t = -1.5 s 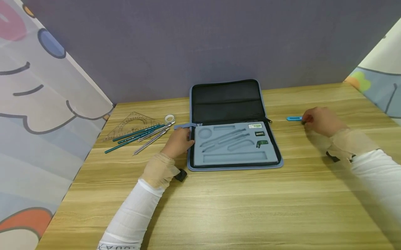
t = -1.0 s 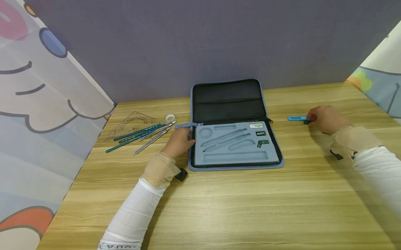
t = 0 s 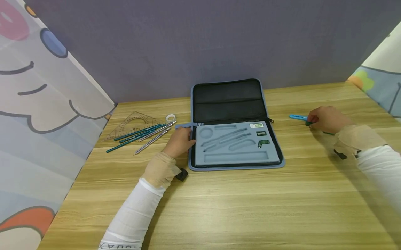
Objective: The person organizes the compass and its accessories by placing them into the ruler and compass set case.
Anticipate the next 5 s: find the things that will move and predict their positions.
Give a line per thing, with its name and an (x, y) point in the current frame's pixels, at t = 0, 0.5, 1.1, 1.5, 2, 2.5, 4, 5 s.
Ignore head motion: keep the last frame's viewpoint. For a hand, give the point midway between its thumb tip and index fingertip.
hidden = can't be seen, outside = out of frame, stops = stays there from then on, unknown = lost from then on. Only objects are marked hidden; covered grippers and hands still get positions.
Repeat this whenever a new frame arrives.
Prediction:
small green cap-like piece: (308, 124) (310, 124) (296, 123) (283, 122) (267, 122) (252, 123) (218, 128) (216, 128)
right hand: (315, 125) (316, 127) (302, 124) (289, 124) (271, 122) (254, 123) (220, 128) (217, 128)

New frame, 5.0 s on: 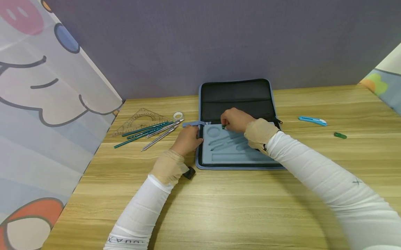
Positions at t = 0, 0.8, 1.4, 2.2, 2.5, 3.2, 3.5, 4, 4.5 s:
right hand: (225, 128) (226, 127) (228, 126) (245, 123) (271, 121) (318, 123) (332, 128) (344, 135) (341, 135)

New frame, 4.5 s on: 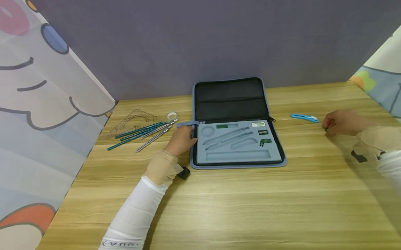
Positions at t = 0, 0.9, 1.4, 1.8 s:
small green cap-like piece: (326, 129) (289, 125) (261, 123) (242, 124)
right hand: (332, 132) (294, 126) (264, 123) (245, 125)

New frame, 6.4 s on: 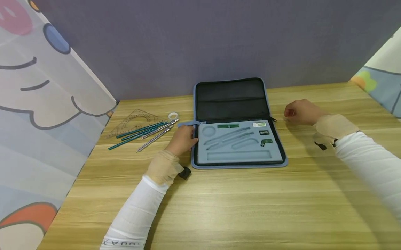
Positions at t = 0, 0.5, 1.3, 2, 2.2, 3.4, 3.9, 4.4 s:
blue utility knife: hidden (301, 117) (304, 118) (293, 121) (289, 122) (257, 135) (245, 142) (243, 143)
right hand: (290, 118) (307, 118) (312, 119) (302, 122) (298, 123) (262, 138) (251, 143) (247, 145)

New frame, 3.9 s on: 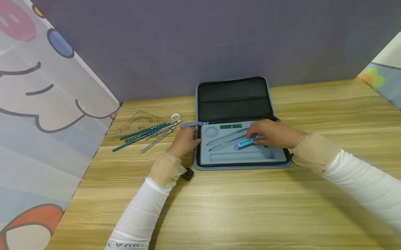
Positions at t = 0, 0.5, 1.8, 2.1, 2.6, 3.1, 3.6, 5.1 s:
right hand: (253, 144) (250, 145) (249, 146) (249, 143) (249, 146) (250, 145) (276, 129) (285, 136)

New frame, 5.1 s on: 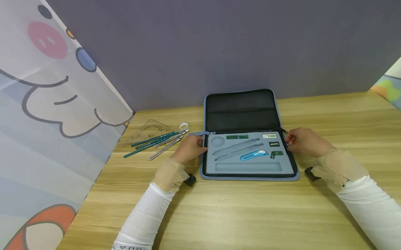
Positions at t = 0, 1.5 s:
left hand: (202, 150) (186, 121)

